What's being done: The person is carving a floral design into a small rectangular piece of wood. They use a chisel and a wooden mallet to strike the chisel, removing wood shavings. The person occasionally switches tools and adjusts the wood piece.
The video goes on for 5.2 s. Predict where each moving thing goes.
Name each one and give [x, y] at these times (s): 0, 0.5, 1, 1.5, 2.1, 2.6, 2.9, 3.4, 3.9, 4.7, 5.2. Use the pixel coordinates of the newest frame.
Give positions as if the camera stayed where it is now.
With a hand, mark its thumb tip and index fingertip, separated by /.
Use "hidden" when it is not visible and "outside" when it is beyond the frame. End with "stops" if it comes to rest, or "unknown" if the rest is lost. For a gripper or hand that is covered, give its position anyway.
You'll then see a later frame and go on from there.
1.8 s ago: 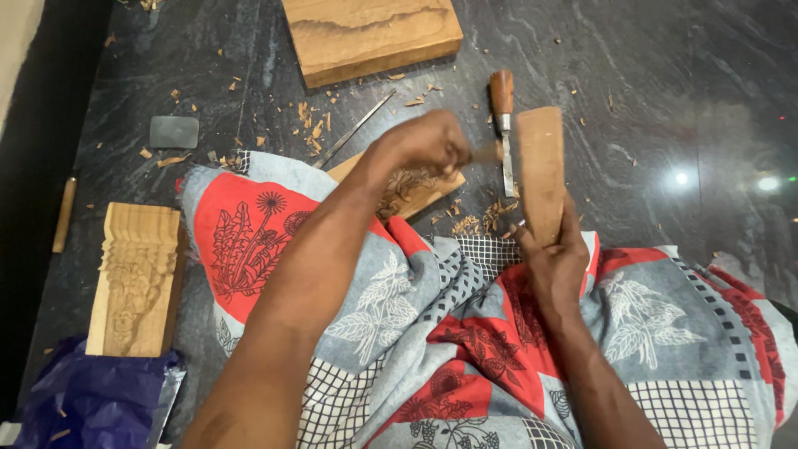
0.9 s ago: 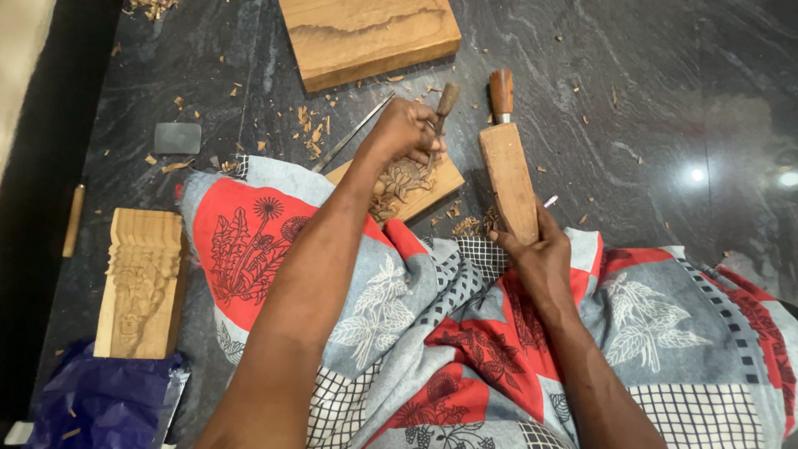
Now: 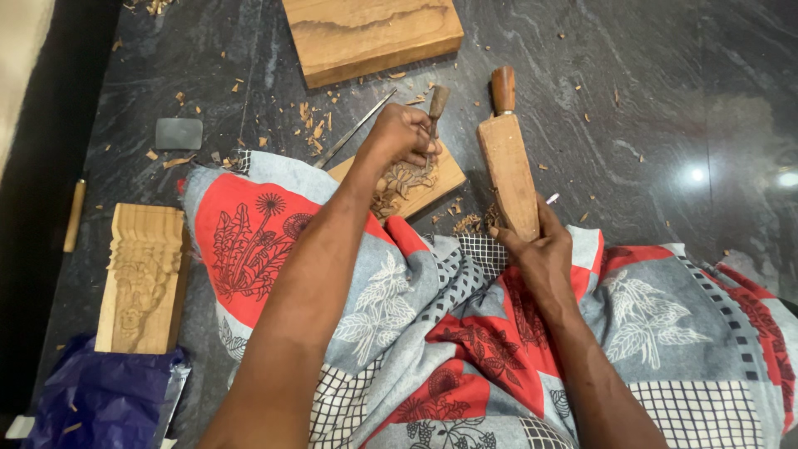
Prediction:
small chisel with a dull brown wooden handle: [435, 116] [434, 117] [441, 123] [426, 121] [397, 107] [409, 119] [413, 123] [430, 131] [430, 134] [368, 108] [372, 105]
flat wooden block mallet: [510, 177] [536, 80] [480, 82] [470, 50] [495, 60] [500, 66] [499, 68] [479, 50] [475, 53] [495, 171] [504, 200]
left hand: [429, 142]/[435, 134] [434, 145]/[432, 142] [434, 147]/[436, 139] [424, 146]/[431, 140] [416, 130]/[414, 121] [419, 143]/[421, 136] [423, 146]/[422, 141] [432, 150]/[428, 148] [433, 149]/[427, 149] [394, 119]/[385, 114] [397, 114]/[388, 110]
right hand: [493, 230]/[525, 189] [518, 153]/[563, 95] [509, 135]/[524, 65] [490, 115]/[499, 41] [504, 113]/[534, 42] [515, 136]/[542, 58] [513, 135]/[542, 55] [506, 126]/[501, 51] [500, 122]/[515, 42] [466, 199]/[471, 182] [417, 201]/[427, 200]

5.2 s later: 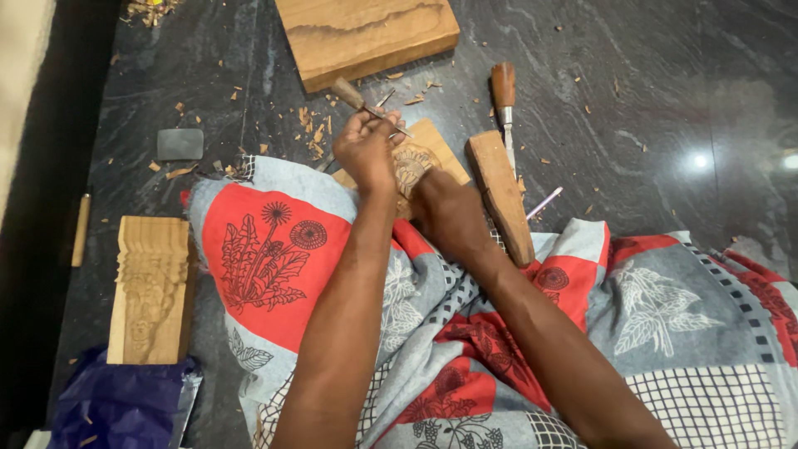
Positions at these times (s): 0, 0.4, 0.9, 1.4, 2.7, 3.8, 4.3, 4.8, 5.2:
small chisel with a dull brown wooden handle: [365, 106] [404, 98] [448, 114] [463, 128] [468, 140] [460, 129] [466, 136] [471, 139] [472, 140]
flat wooden block mallet: [501, 196] [498, 190] [494, 198] [501, 196] [551, 102] [568, 118] [565, 110] [526, 119] [522, 122]
left hand: [391, 114]/[382, 110] [418, 114]/[419, 108] [439, 143]/[447, 135] [450, 156]/[456, 152] [448, 167]/[455, 166] [448, 153]/[455, 152] [449, 160]/[454, 161] stops
right hand: [415, 200]/[424, 199] [503, 214]/[530, 193] [489, 240]/[519, 207] [495, 233]/[500, 209] [540, 165]/[569, 101] [554, 181]/[595, 122] [548, 176]/[589, 114] [533, 179]/[557, 115] [532, 176]/[556, 116]

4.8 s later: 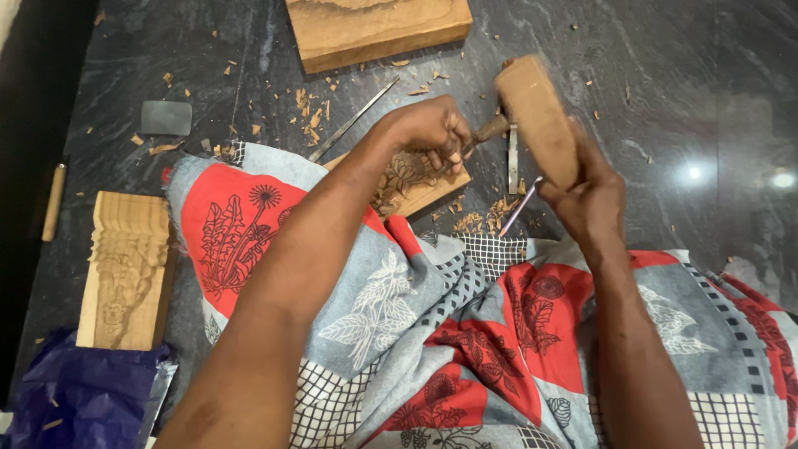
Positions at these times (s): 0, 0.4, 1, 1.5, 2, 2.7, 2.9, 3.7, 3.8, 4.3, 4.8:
small chisel with a dull brown wooden handle: [480, 137] [481, 139] [477, 140] [471, 129] [474, 132] [477, 141] [478, 142] [477, 128] [478, 131] [479, 134] [490, 110]
flat wooden block mallet: [540, 122] [536, 125] [533, 128] [583, 127] [571, 131] [554, 131] [557, 133] [587, 149] [588, 148] [581, 149] [575, 154]
left hand: [456, 160]/[465, 160] [456, 162]/[465, 160] [454, 162]/[461, 163] [452, 153]/[461, 153] [454, 156]/[462, 157] [455, 163]/[462, 165] [455, 165]/[463, 166] [461, 147]/[468, 150] [459, 152]/[466, 153] [460, 152]/[468, 156] [472, 135]/[482, 136]
right hand: [541, 184]/[572, 121] [539, 181]/[571, 121] [537, 186]/[577, 123] [561, 189]/[606, 134] [552, 191]/[597, 137] [539, 195]/[584, 135] [542, 197]/[585, 136] [556, 210]/[605, 160] [557, 208]/[605, 159] [551, 209]/[602, 156] [548, 216]/[597, 161]

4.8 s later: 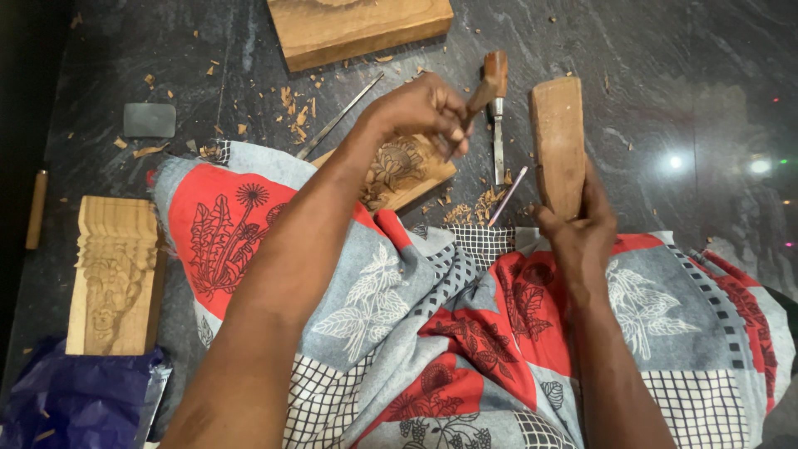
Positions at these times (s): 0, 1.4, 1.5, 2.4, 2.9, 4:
small chisel with a dull brown wooden handle: [475, 107] [467, 138] [468, 140] [471, 163] [470, 169] [473, 160]
flat wooden block mallet: [559, 148] [550, 157] [552, 155] [534, 182] [541, 191] [572, 195]
left hand: [458, 133]/[468, 133] [444, 159]/[456, 160] [443, 162]/[456, 163] [442, 174]/[451, 177] stops
right hand: [535, 210]/[580, 155] [527, 215]/[571, 162] [531, 215]/[576, 163] [509, 236]/[565, 192] [505, 245]/[557, 211] [516, 238]/[565, 225]

